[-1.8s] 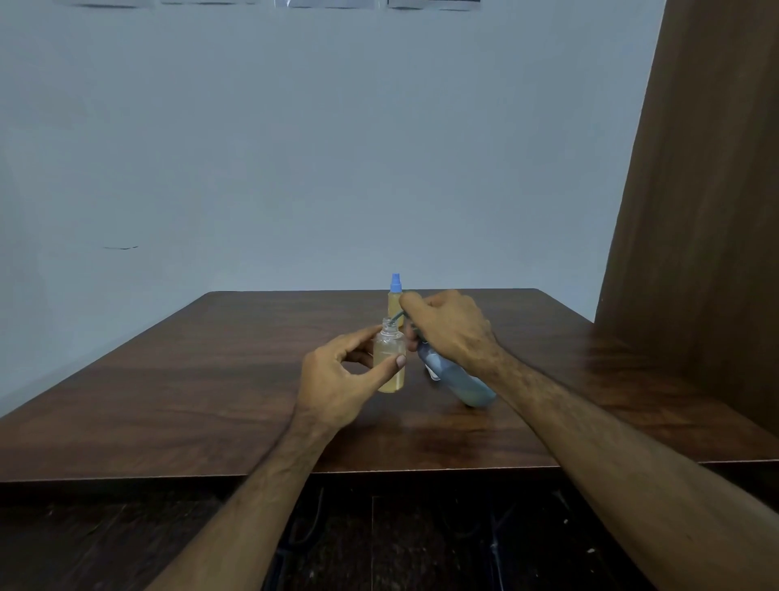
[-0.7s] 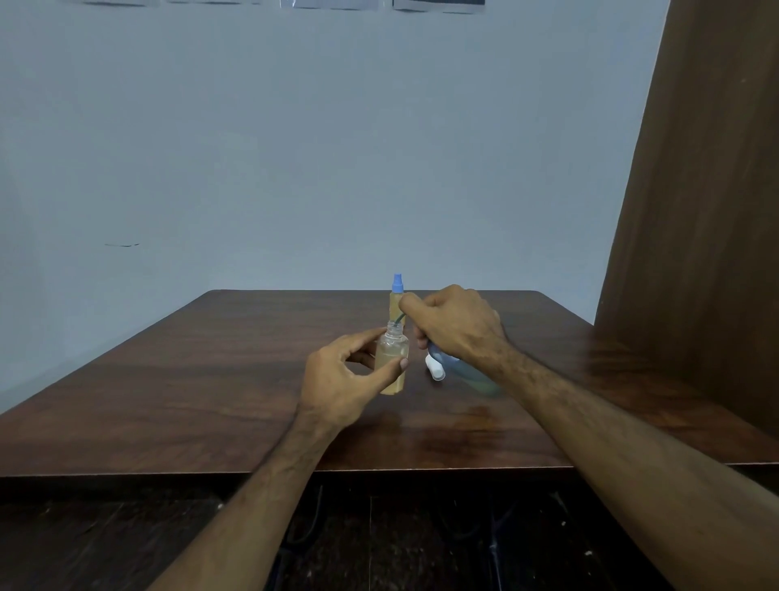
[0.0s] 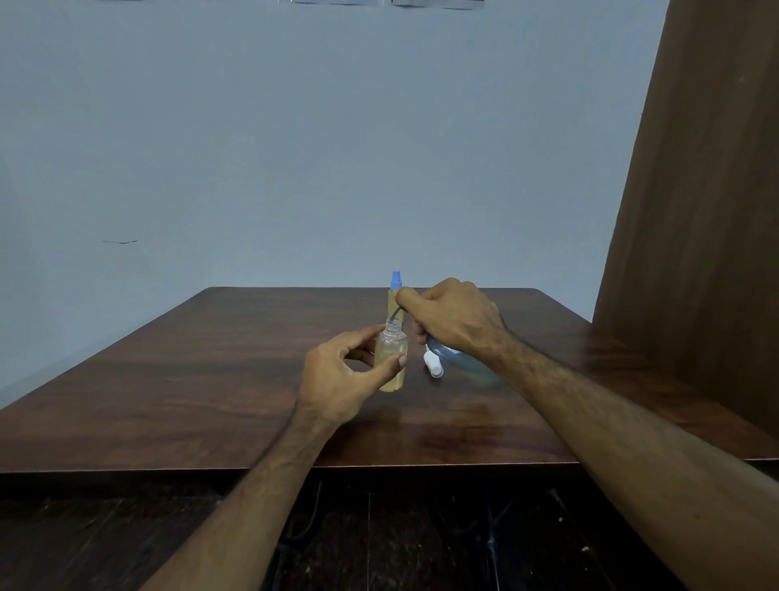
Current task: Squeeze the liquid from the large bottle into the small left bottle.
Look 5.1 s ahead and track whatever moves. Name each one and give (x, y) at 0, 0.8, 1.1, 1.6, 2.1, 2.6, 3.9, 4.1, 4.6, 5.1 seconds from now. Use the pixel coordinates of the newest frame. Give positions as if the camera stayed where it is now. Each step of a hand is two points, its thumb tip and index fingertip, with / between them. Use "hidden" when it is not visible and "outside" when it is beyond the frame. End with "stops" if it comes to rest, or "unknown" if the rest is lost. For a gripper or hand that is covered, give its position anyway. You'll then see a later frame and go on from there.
right hand: (407, 293)/(417, 335) (409, 291)/(417, 333) (407, 294)/(420, 335) (408, 293)/(405, 324) (412, 293)/(408, 324) (412, 293)/(425, 328) (409, 292)/(427, 325) stops

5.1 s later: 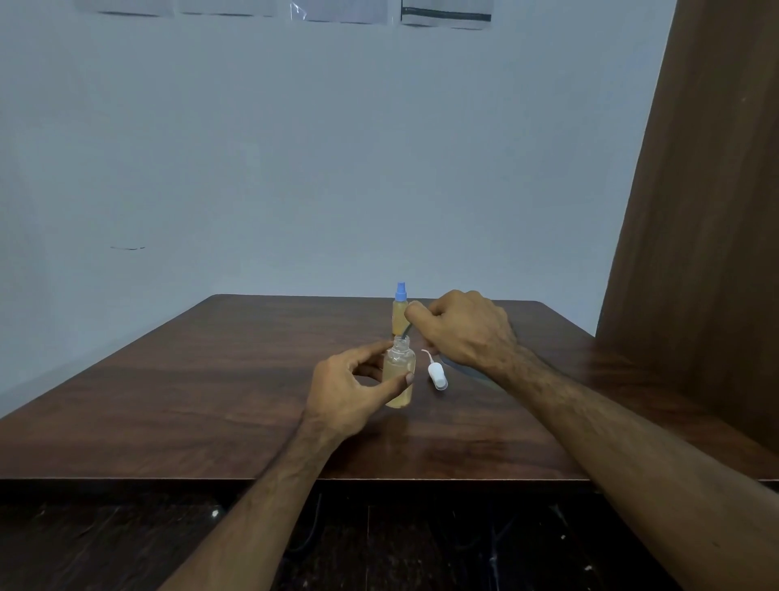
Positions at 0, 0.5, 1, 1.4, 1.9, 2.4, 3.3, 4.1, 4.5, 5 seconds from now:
small clear bottle of yellow liquid: (399, 374) (399, 375) (399, 374) (399, 374) (398, 375) (400, 376) (398, 374) (397, 369) (406, 360) (410, 362)
large blue pump bottle: (469, 368) (469, 369) (468, 369) (469, 369) (468, 371) (469, 371) (474, 377) (469, 379) (477, 373) (486, 369)
left hand: (410, 376)/(392, 339) (411, 376)/(394, 341) (411, 375)/(393, 340) (411, 376)/(393, 341) (410, 377)/(392, 341) (410, 377)/(394, 343) (410, 374)/(394, 342) (410, 368)/(397, 335) (418, 358)/(405, 326) (423, 360)/(402, 328)
right hand: (415, 305)/(437, 340) (413, 305)/(440, 342) (410, 306)/(439, 343) (413, 305)/(443, 343) (411, 308)/(433, 346) (411, 308)/(449, 340) (413, 306)/(425, 353) (415, 308)/(420, 351) (425, 292)/(429, 343) (433, 288)/(435, 337)

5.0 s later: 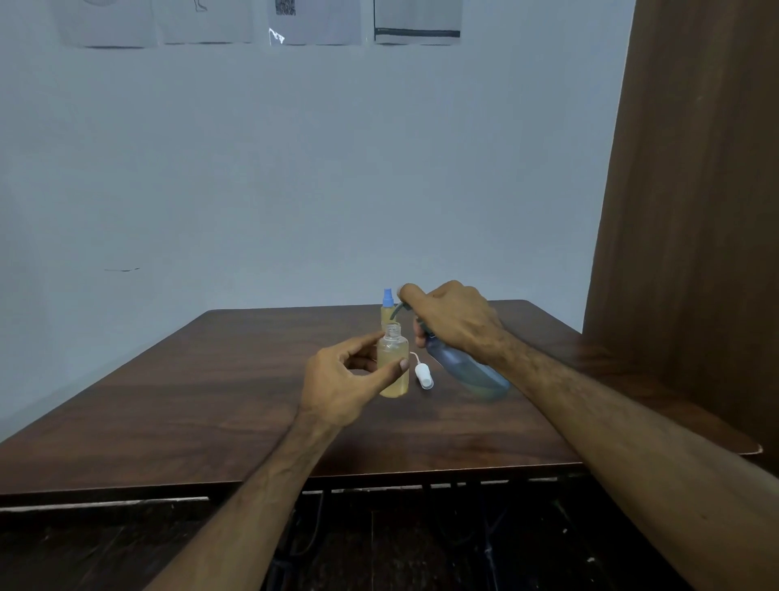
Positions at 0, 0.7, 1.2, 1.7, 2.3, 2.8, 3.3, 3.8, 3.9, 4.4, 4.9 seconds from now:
small clear bottle of yellow liquid: (393, 363) (391, 362) (392, 363) (390, 364) (390, 378) (392, 381) (390, 382) (392, 383) (392, 384) (393, 389) (392, 391)
large blue pump bottle: (464, 366) (463, 365) (461, 368) (460, 368) (459, 383) (459, 385) (459, 384) (459, 384) (460, 386) (459, 392) (461, 393)
left hand: (404, 360)/(385, 332) (403, 357)/(384, 331) (404, 360)/(390, 332) (406, 363)/(388, 334) (403, 376)/(389, 345) (404, 379)/(390, 349) (405, 379)/(389, 349) (406, 382)/(390, 352) (406, 383)/(389, 353) (406, 387)/(390, 364) (404, 391)/(392, 372)
right hand: (410, 293)/(416, 338) (418, 292)/(417, 333) (415, 297)/(416, 336) (406, 299)/(418, 342) (403, 313)/(412, 357) (405, 309)/(406, 357) (405, 308)/(409, 359) (408, 314)/(408, 357) (406, 315)/(416, 360) (408, 319)/(413, 366) (409, 321)/(419, 366)

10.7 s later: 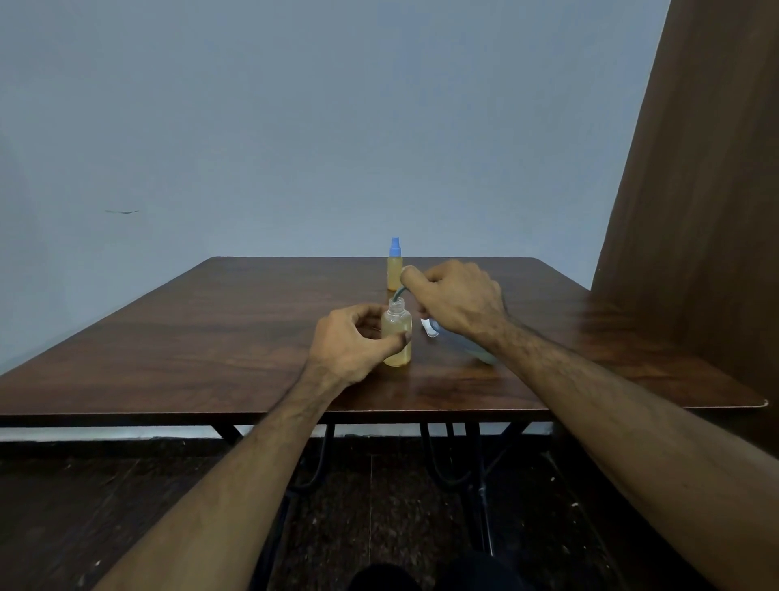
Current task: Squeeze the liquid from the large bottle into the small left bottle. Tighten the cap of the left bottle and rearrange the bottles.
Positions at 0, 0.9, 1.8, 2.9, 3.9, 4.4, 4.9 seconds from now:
large blue pump bottle: (464, 342) (466, 344) (486, 302) (478, 298) stops
white spray cap with tube: (430, 327) (430, 327) (430, 327) (430, 327) (434, 249) (413, 247) (414, 251)
left hand: (411, 335)/(395, 316) (411, 336)/(395, 317) (407, 335)/(398, 307) (405, 329)/(388, 298) stops
right hand: (411, 270)/(425, 312) (414, 266)/(426, 311) (481, 240)/(475, 264) (442, 267)/(440, 276) (442, 240)/(426, 236) (423, 233)/(407, 229) (421, 237)/(404, 236)

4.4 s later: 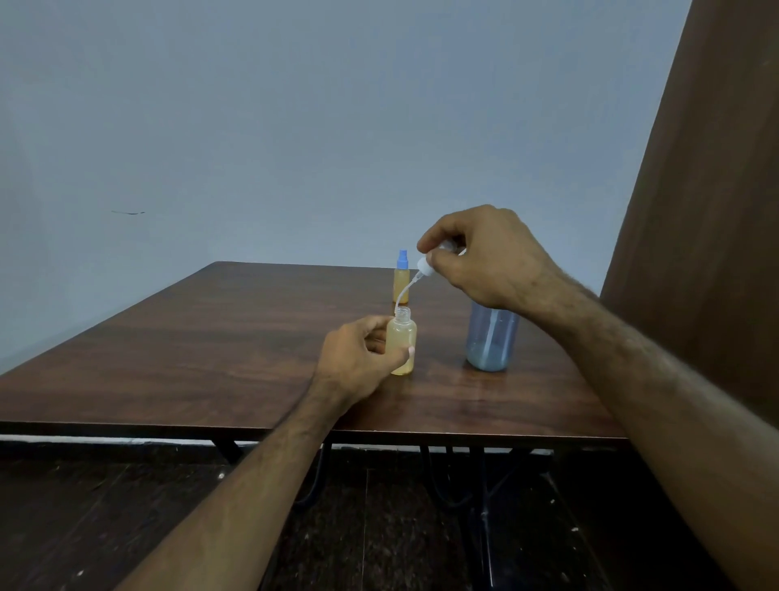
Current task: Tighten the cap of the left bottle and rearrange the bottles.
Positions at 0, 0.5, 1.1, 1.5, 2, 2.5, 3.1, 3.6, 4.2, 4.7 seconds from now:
white spray cap with tube: (427, 263) (428, 267) (407, 297) (406, 297) (403, 295) (411, 288) (404, 295) stops
right hand: (437, 249)/(421, 245) (434, 253)/(417, 251) (401, 296)/(395, 275) (401, 303)/(396, 276) (402, 306)/(398, 289) (404, 297)/(405, 278) (397, 306)/(397, 279) (400, 307)/(399, 280) (398, 306)/(400, 285) (387, 313)/(404, 286)

